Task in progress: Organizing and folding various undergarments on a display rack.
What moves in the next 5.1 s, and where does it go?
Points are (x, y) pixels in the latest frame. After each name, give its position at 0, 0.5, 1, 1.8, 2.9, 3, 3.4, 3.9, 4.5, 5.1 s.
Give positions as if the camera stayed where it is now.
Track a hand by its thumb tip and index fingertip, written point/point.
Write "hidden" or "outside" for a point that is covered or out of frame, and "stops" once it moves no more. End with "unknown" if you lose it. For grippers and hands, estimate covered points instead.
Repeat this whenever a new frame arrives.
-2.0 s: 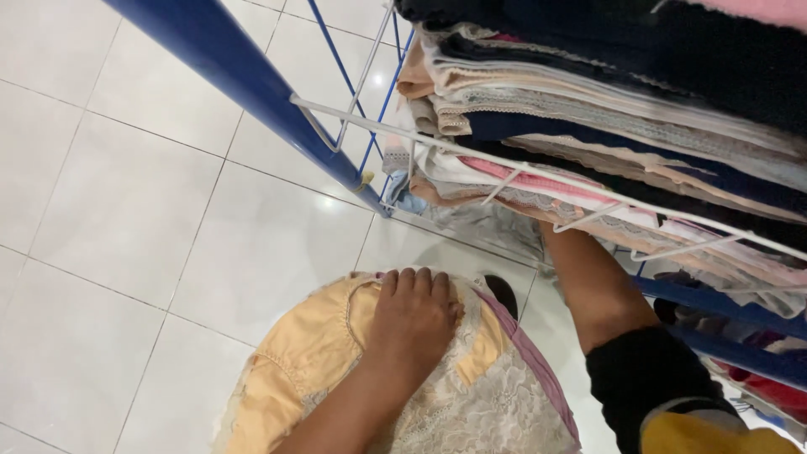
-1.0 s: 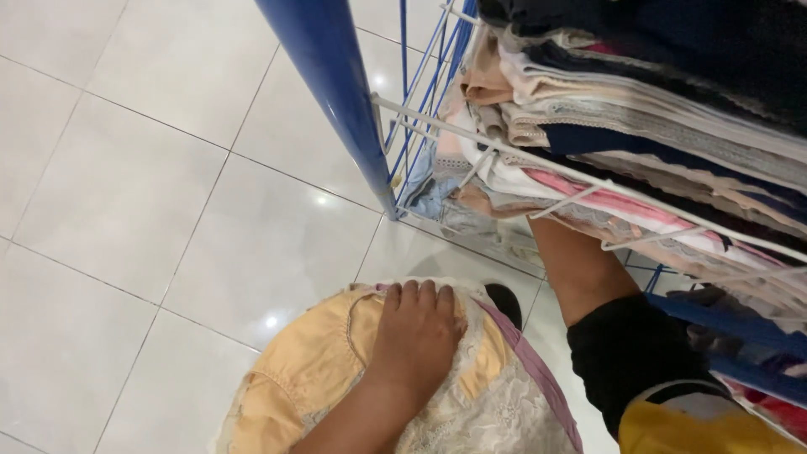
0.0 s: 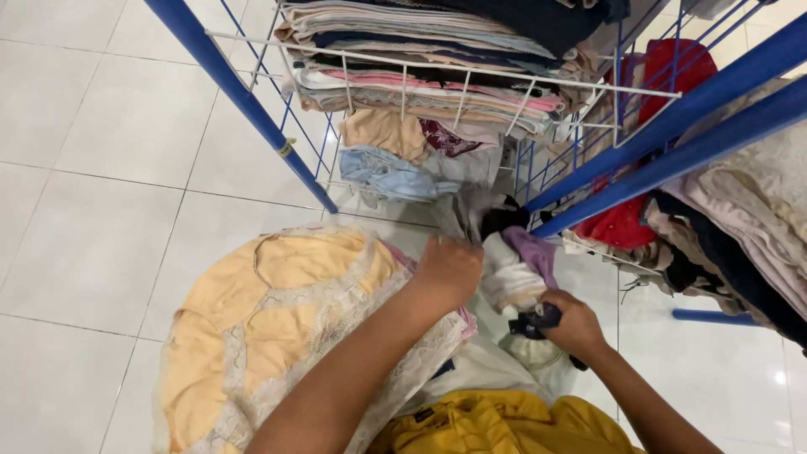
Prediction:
bunch of cream, navy and purple underwear: (527, 296) (501, 326) (501, 326) (501, 326) (501, 326) (501, 326) (501, 326) hidden hidden hidden
bunch of light blue and maroon floral underwear: (406, 166) (406, 166) (367, 165) (423, 170) (521, 288) (517, 302) (482, 288) stops
beige underwear: (382, 131) (382, 131) (382, 131) (382, 131) (382, 131) (382, 131) (382, 131) (380, 147) (405, 150) (597, 292)
left hand: (469, 264)/(469, 254) (454, 266)/(449, 260) (449, 255)/(445, 246) (443, 252)/(438, 247) (446, 260)/(438, 252) (447, 260)/(437, 253) (441, 259)/(435, 253) (445, 254)/(443, 248) (445, 242)/(443, 236) (442, 251)/(432, 241)
right hand: (542, 323)/(542, 301) (484, 284)/(479, 260) (402, 188)/(401, 160) (445, 170)/(448, 149) (586, 348)/(579, 343) (564, 345)/(560, 342) (542, 293)/(538, 282) (428, 178)/(421, 171) (459, 196)/(453, 186) (680, 264)/(694, 259)

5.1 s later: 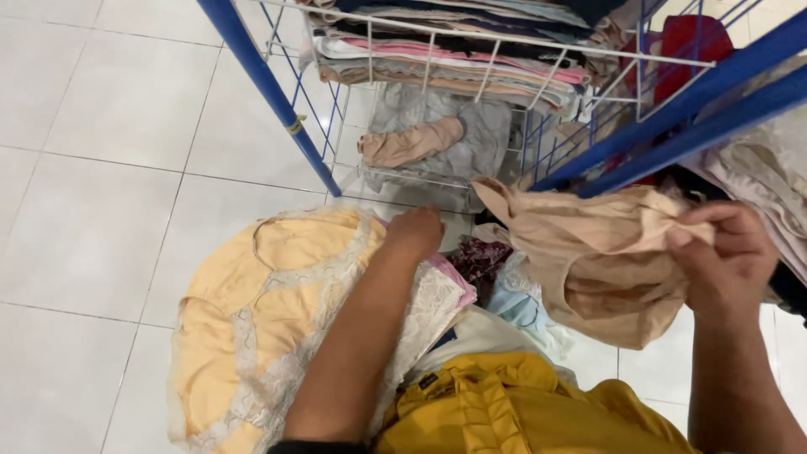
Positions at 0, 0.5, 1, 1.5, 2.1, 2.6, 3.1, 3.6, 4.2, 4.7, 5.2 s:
beige underwear: (599, 259) (530, 309) (542, 329) (542, 329) (542, 329) hidden hidden hidden hidden hidden hidden
pinkish beige underwear: (410, 143) (410, 143) (402, 163) (499, 247) (517, 290) stops
light grey underwear: (454, 145) (454, 145) (454, 145) (454, 145) (454, 145) (454, 145) (429, 149) (428, 147) (497, 115) (605, 238) (579, 271)
left hand: (442, 226)/(432, 217) (451, 228)/(442, 220) (443, 235)/(441, 228) (447, 228)/(435, 221) (439, 225)/(428, 218) (438, 234)/(424, 230) (437, 237)/(423, 234) (437, 237)/(423, 232) (456, 205)/(438, 162) (406, 199)/(410, 169) (373, 206)/(378, 184)
right hand: (681, 232)/(694, 227) (489, 249)/(482, 242) (433, 183)/(427, 172) (524, 273)/(519, 265) (486, 209)/(482, 201) (468, 206)/(489, 205) (477, 199)/(494, 206) (476, 205)/(487, 207) (512, 145)/(508, 141) (633, 160)/(627, 140) (596, 218)/(616, 199)

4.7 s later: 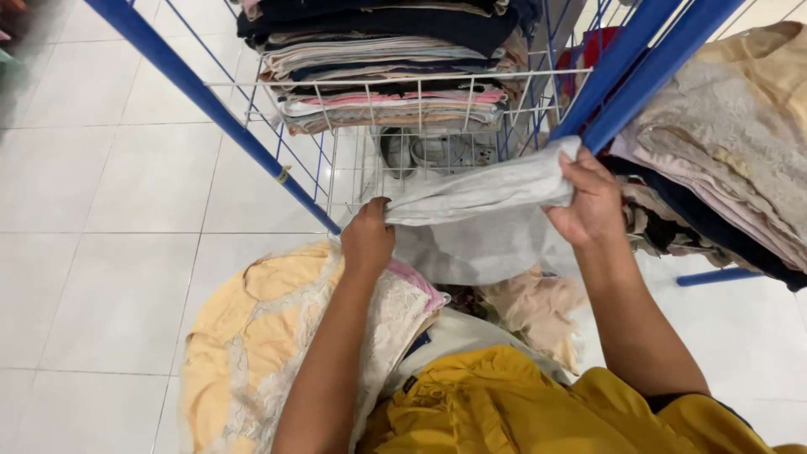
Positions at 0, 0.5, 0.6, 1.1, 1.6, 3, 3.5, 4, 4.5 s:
stack of yellow and pink lace underwear: (303, 353) (303, 353) (303, 353) (303, 353) (303, 353) (303, 353) (303, 353) (303, 353) (334, 305)
light grey underwear: (477, 214) (468, 246) (466, 240) (451, 195) (426, 146) (423, 183) (428, 199) (425, 165) (425, 165)
left hand: (385, 226)/(384, 199) (350, 234)/(352, 215) (345, 233)/(343, 213) (339, 209)/(332, 193) (353, 141)/(354, 137) (366, 172)/(367, 162) (364, 202)/(367, 206) (499, 196)/(511, 170) (411, 291)/(408, 254)
right hand: (562, 157)/(555, 143) (554, 214)/(569, 195) (560, 207)/(569, 195) (572, 189)/(565, 179) (518, 138)/(519, 128) (507, 199)/(512, 193) (495, 223)/(501, 227) (526, 241)/(520, 222) (523, 264)/(519, 251)

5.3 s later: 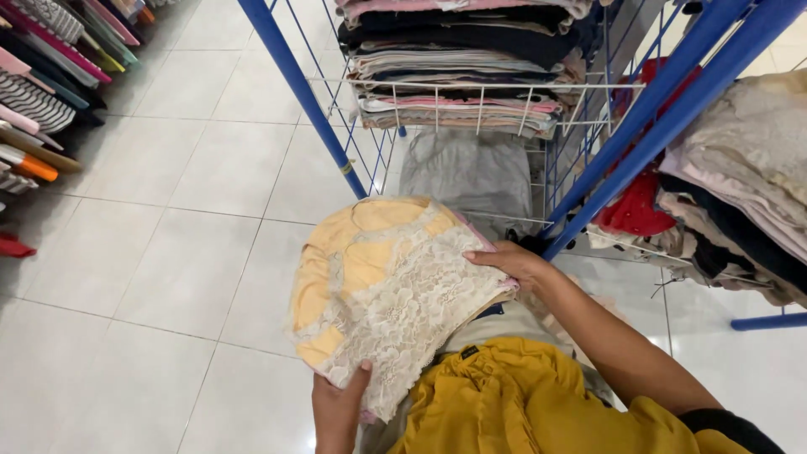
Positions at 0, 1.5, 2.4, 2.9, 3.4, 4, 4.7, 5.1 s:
stack of yellow and pink lace underwear: (391, 296) outside outside stops
stack of yellow lace, pink and navy underwear: (750, 170) (750, 170) (750, 170) (750, 170) (787, 162) (796, 171) (782, 167) (781, 163)
left hand: (367, 362)/(341, 345) (336, 26)/(342, 21) unknown
right hand: (467, 255)/(461, 258) outside (594, 12)/(604, 4) (697, 203)/(719, 179) (688, 222)/(733, 184) (730, 214)/(742, 194) (697, 168)/(707, 147) (699, 167)/(708, 149)

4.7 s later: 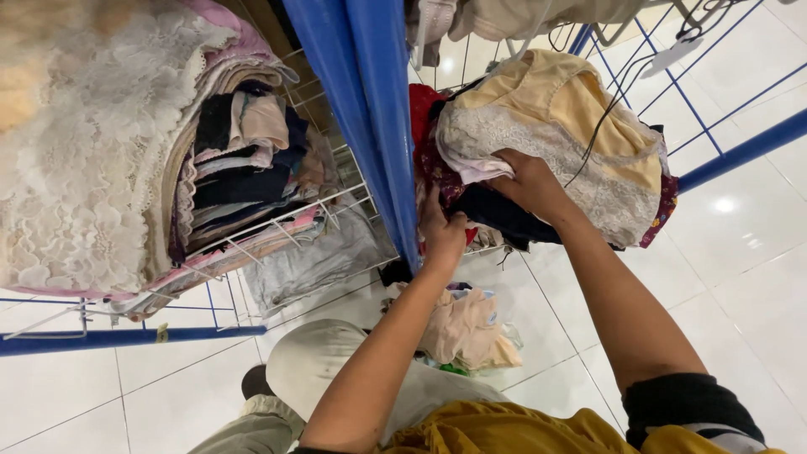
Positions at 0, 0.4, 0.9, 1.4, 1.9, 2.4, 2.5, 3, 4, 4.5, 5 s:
stack of yellow lace, pink and navy underwear: (552, 145) (550, 141) (554, 139) (566, 122) (557, 140) (558, 147) (561, 134) (548, 145) (561, 121) (654, 138) (535, 372)
left hand: (458, 212)/(437, 182) (456, 197)/(435, 178) (470, 187)/(464, 165) (467, 214)/(457, 189) (459, 204)/(451, 197) (471, 183)/(471, 170) (479, 193)/(477, 169) (467, 155)/(482, 157) (500, 110)/(487, 106) (494, 118)/(481, 111) (348, 329)/(354, 302)
right hand: (492, 182)/(490, 157) (494, 178)/(493, 155) (475, 169)/(489, 136) (577, 76)/(587, 57) (487, 178)/(500, 154) (496, 189)/(511, 150) (540, 144)/(554, 139) (500, 188)/(498, 154) (647, 178)/(647, 173) outside (704, 291)/(699, 265)

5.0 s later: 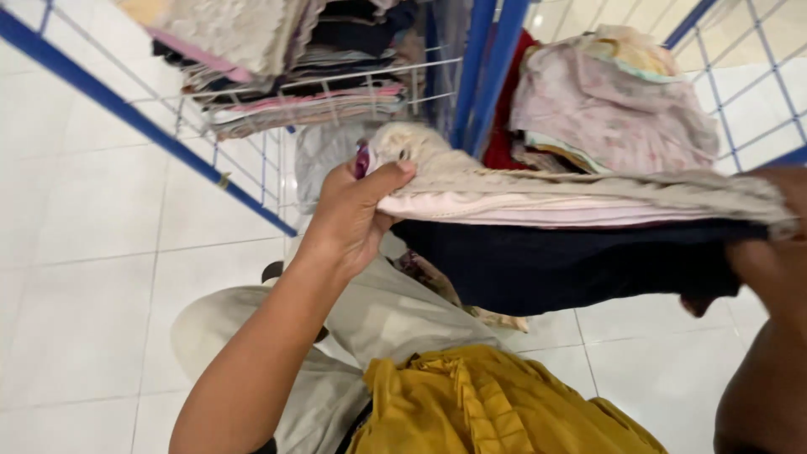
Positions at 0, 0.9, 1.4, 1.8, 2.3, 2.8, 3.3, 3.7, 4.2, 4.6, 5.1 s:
stack of yellow lace, pink and navy underwear: (567, 221) (342, 170) (328, 170) (319, 169) (347, 193) (340, 168) (313, 136) stops
stack of pale pink floral underwear: (612, 107) (612, 107) (612, 107) (612, 107) (612, 107) (612, 107) (612, 107) (524, 61) (535, 67) (539, 67) (516, 54)
left hand: (407, 166)/(415, 154) (265, 173)/(265, 171) (246, 115)/(261, 106) (288, 163)/(291, 156) (316, 216)/(311, 216) (300, 186)/(295, 178) (430, 182)/(436, 160) (436, 198)/(440, 197) (448, 172)/(455, 166) stops
right hand: (727, 246)/(731, 215) (430, 174)/(431, 157) (406, 143)/(411, 134) (421, 165)/(421, 158) (409, 185)/(407, 181) (413, 198)/(413, 198) (477, 183)/(472, 171) (491, 135)/(499, 104) (521, 97)/(517, 98) (528, 108)/(521, 104) (486, 115)/(494, 101)

